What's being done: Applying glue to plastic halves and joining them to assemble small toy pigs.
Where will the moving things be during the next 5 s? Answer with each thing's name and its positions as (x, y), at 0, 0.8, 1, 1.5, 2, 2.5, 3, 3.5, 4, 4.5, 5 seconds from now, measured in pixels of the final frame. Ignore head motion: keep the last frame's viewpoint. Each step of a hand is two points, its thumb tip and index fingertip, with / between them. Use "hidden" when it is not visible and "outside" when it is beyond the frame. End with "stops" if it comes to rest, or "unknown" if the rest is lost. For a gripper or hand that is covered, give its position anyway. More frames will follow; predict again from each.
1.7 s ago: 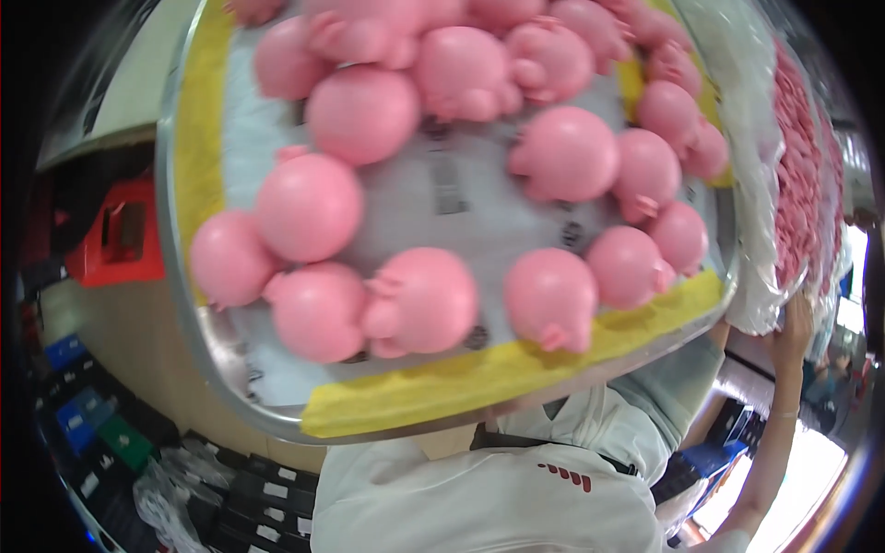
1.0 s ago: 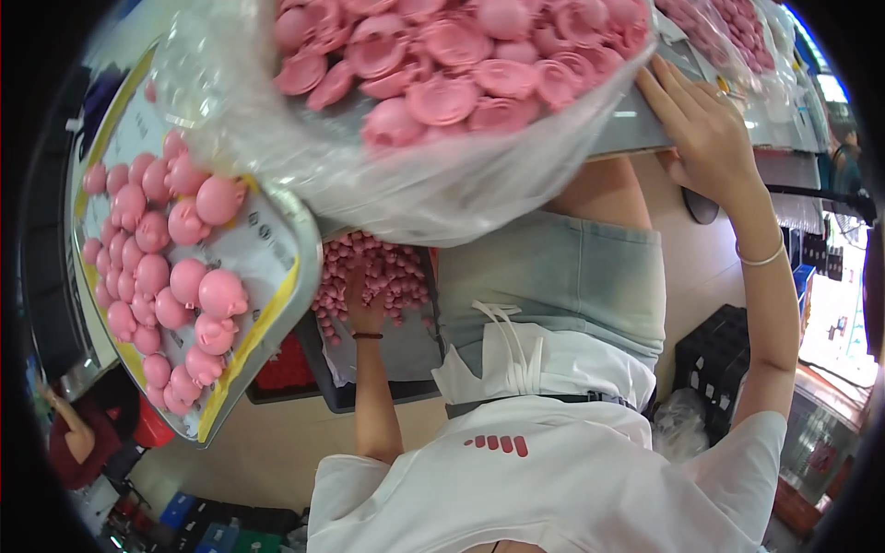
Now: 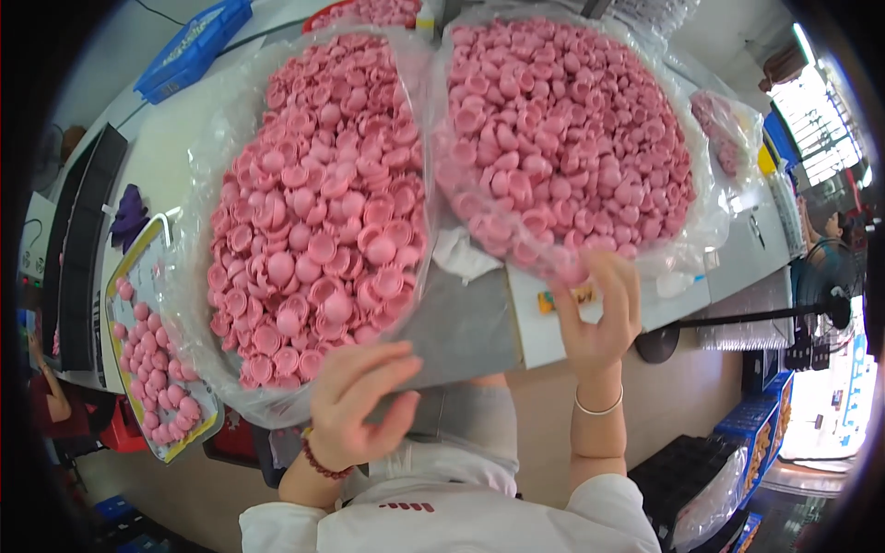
glue bottle with blue nozzle: (673, 283) (693, 307) (671, 291) (543, 335) (554, 333) (533, 367) (535, 356) (565, 376) (680, 276) stops
pink pig half with inner rim: hidden (337, 309) (308, 316) (450, 356) (447, 345) (454, 345) (455, 348) (446, 347) (430, 367) stops
left hand: (410, 403)/(418, 379) (329, 321)/(333, 293) (309, 327)/(313, 303) (456, 386)/(466, 328) (427, 356)/(441, 324) (450, 376)/(436, 329) (451, 383)/(439, 331) (446, 379)/(436, 335) (401, 387)/(423, 334) (411, 400)/(413, 338) (417, 394)/(417, 336)
right hand: (557, 291)/(583, 269) (692, 294)/(690, 285) (674, 283)/(668, 271) (559, 342)/(534, 291) (554, 357)/(554, 307) (502, 425)/(510, 342) (504, 400)/(515, 330) (582, 410)/(577, 339) (699, 274)/(726, 276) (621, 210)/(615, 202) (532, 324)/(525, 313)

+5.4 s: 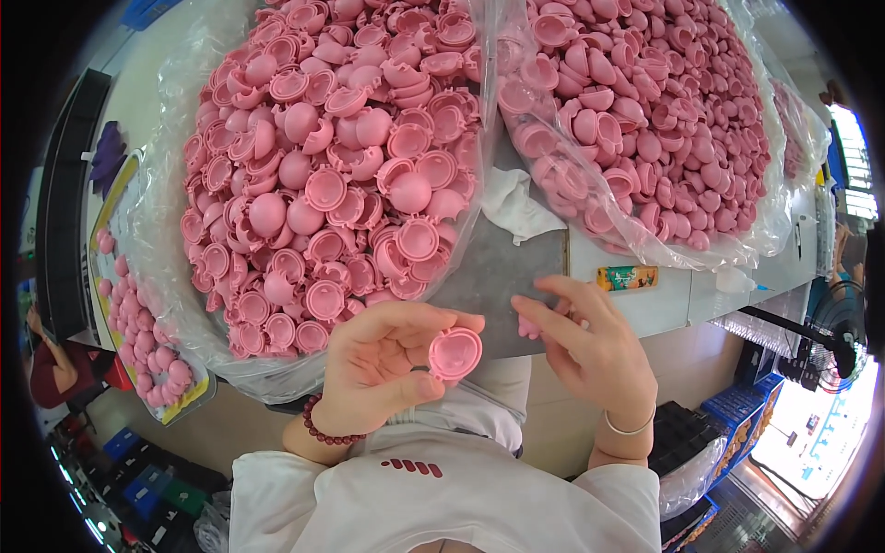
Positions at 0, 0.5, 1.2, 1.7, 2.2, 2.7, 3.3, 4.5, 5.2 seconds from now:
glue bottle with blue nozzle: (736, 282) (736, 282) (736, 282) (744, 299) (678, 312) (642, 373) (611, 385) (582, 420) (749, 311)
pink pig half with inner rim: (455, 354) (481, 354) (465, 357) (413, 358) (155, 339) hidden hidden hidden hidden
pink plastic pig half: (530, 325) (501, 352) (471, 368) (418, 369) (158, 339) hidden hidden hidden hidden
pink pig half with inner rim: hidden hidden hidden hidden hidden (267, 345) (498, 376) (489, 364) (470, 366)
left hand: (446, 392)/(440, 310) (477, 383)/(476, 328) (471, 399)/(477, 326) (360, 356)/(442, 348) (161, 332)/(139, 325) (306, 354)/(279, 333) (479, 408)/(496, 337) (478, 402)/(475, 336) (443, 379)/(446, 329)
right hand: (554, 327)/(540, 301) (492, 370)/(507, 324) (725, 323)/(748, 327) (739, 288)/(742, 284) (678, 319)/(688, 286) (658, 386)/(641, 333) (625, 407)/(621, 329) (599, 483)/(591, 371) (740, 305)/(755, 308)

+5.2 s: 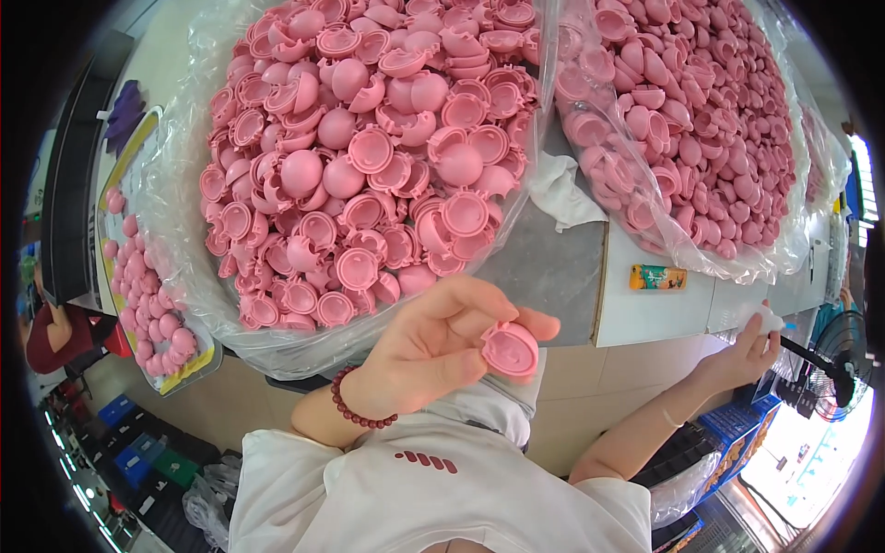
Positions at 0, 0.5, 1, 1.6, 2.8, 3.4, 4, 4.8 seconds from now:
glue bottle with blue nozzle: (767, 321) (756, 295) (756, 295) (756, 295) (761, 326) (610, 323) (634, 345) (600, 418)
pink pig half with inner rim: (510, 351) (527, 360) (505, 349) (521, 351) (455, 327) (426, 366) hidden hidden
pink plastic pig half: hidden hidden (558, 303) (542, 352) (458, 337) (432, 373) hidden hidden
pink pig half with inner rim: hidden hidden hidden hidden hidden hidden (208, 251) (516, 401)
left hand: (481, 364)/(488, 311) (512, 400)/(517, 330) (492, 391)/(491, 317) (511, 379)/(518, 320) (412, 337)/(492, 315) (400, 406)/(466, 348) (191, 280)/(177, 267) (510, 430)/(502, 347)
right hand: (756, 315)/(769, 320) (753, 271)/(780, 275) (572, 309)/(564, 284) (537, 359)/(556, 333) (768, 317)/(763, 302) (614, 336)/(600, 292) (643, 353)/(629, 312) (581, 447)/(572, 394)

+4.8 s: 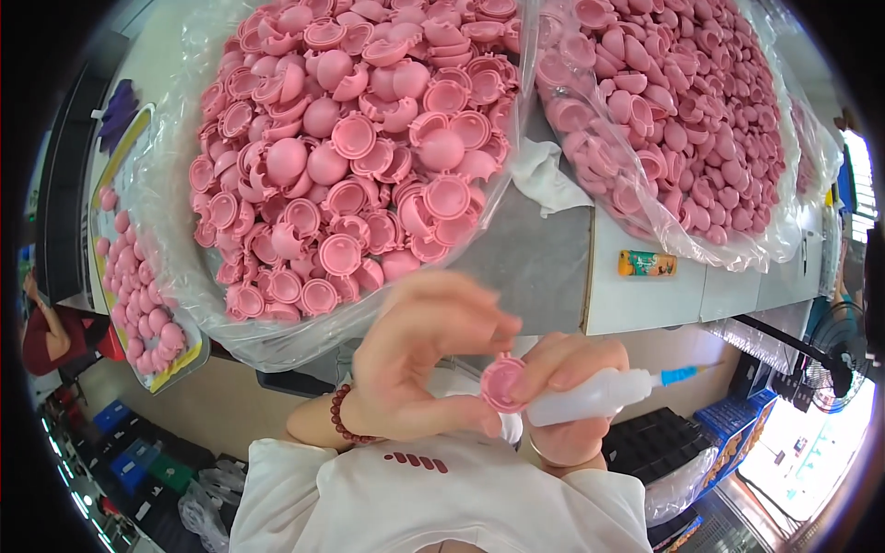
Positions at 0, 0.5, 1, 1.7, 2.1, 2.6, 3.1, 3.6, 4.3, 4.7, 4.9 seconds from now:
glue bottle with blue nozzle: (592, 397) (660, 370) (614, 410) (621, 411) (628, 408) (748, 301) (744, 281) stops
pink pig half with inner rim: (505, 383) (507, 341) (508, 339) (507, 346) (498, 346) (503, 326) (506, 346) (487, 344) (497, 327) (509, 340) (515, 345)
pink plastic pig half: hidden hidden hidden hidden hidden hidden hidden (572, 294) (555, 329) (529, 337) (536, 343)
left hand: (499, 413)/(488, 326) (485, 386)/(498, 309) (493, 390)/(492, 308) (494, 397)/(499, 317) (483, 380)/(485, 318) (477, 348)/(487, 278) (489, 387)/(499, 318) (470, 387)/(479, 315) (492, 366)/(486, 297) (504, 363)/(510, 307) (507, 373)/(513, 317)
right hand: (574, 432)/(563, 376) (655, 409)/(686, 324) (607, 488)/(602, 357) (618, 493)/(616, 359) (627, 473)/(620, 356) (749, 305)/(766, 302) (740, 246)/(762, 245) (580, 283)/(575, 274) (541, 334)/(562, 299) (525, 342)/(545, 322) (529, 348)/(550, 329)

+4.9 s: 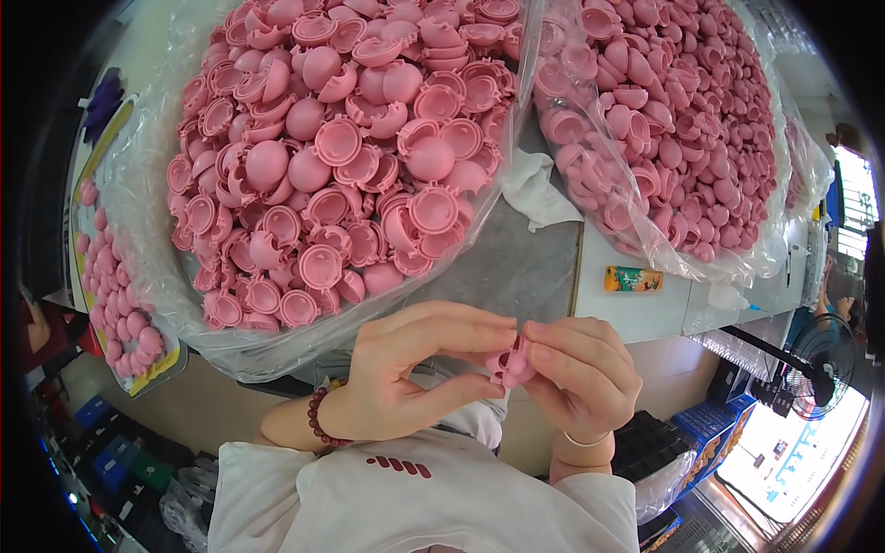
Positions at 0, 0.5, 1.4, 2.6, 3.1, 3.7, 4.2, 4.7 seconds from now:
glue bottle with blue nozzle: (729, 299) (729, 299) (737, 300) (661, 366) (570, 398) (644, 406) (610, 422) (614, 412)
pink pig half with inner rim: (499, 364) (492, 350) (440, 360) (134, 266) hidden hidden hidden hidden
pink plastic pig half: (520, 362) (500, 361) (445, 369) (138, 266) hidden hidden hidden hidden
left hand: (490, 391)/(498, 336) (496, 403)/(506, 325) (393, 398)/(476, 342) (145, 267)/(136, 262) (493, 366)/(501, 334) (482, 381)/(486, 311) (484, 383)/(492, 316) (487, 392)/(497, 325)
right hand: (512, 365)/(535, 350) (493, 377)/(523, 380) (728, 297)/(735, 297) (658, 374)/(671, 329) (574, 447)/(557, 366) (646, 473)/(644, 366) (591, 494)/(598, 369) (616, 488)/(607, 354)

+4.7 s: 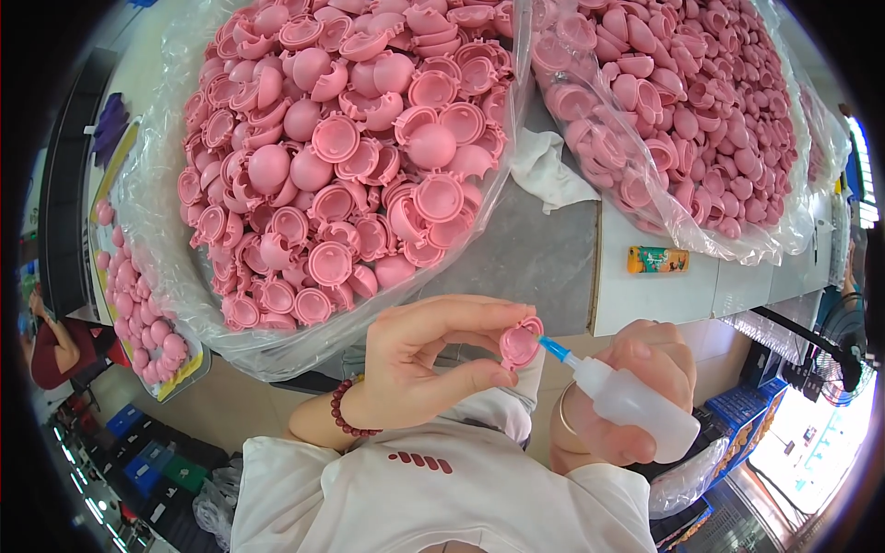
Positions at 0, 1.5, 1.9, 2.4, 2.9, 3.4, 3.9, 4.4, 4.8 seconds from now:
glue bottle with blue nozzle: (635, 406) (763, 275) (763, 275) (763, 275) (763, 275) (763, 275) (760, 277) (734, 320) (554, 386)
pink pig half with inner rim: (520, 343) (509, 349) (504, 335) (496, 326) (511, 346) (499, 357) (367, 428) hidden hidden
pink plastic pig half: hidden hidden (552, 283) (560, 293) (528, 344) (505, 368) (371, 435) hidden hidden
pink pig half with inner rim: (210, 224) (210, 224) (210, 224) (210, 224) (210, 224) (210, 224) (210, 224) (230, 220) (482, 345)
left hand: (506, 384)/(514, 314) (495, 395)/(491, 306) (491, 392)/(480, 296) (492, 369)/(480, 297) (503, 369)/(510, 316) (508, 406)/(507, 336) (359, 487)/(387, 405) (212, 246)/(201, 234) (456, 359)/(460, 351)
right hand: (637, 488)/(629, 342) (683, 177)/(690, 143) (532, 320)/(546, 272) (563, 317)/(569, 273) (524, 351)/(542, 325) (658, 342)/(685, 336) (760, 272)/(760, 272) (741, 328)/(746, 294) (577, 405)/(558, 347)

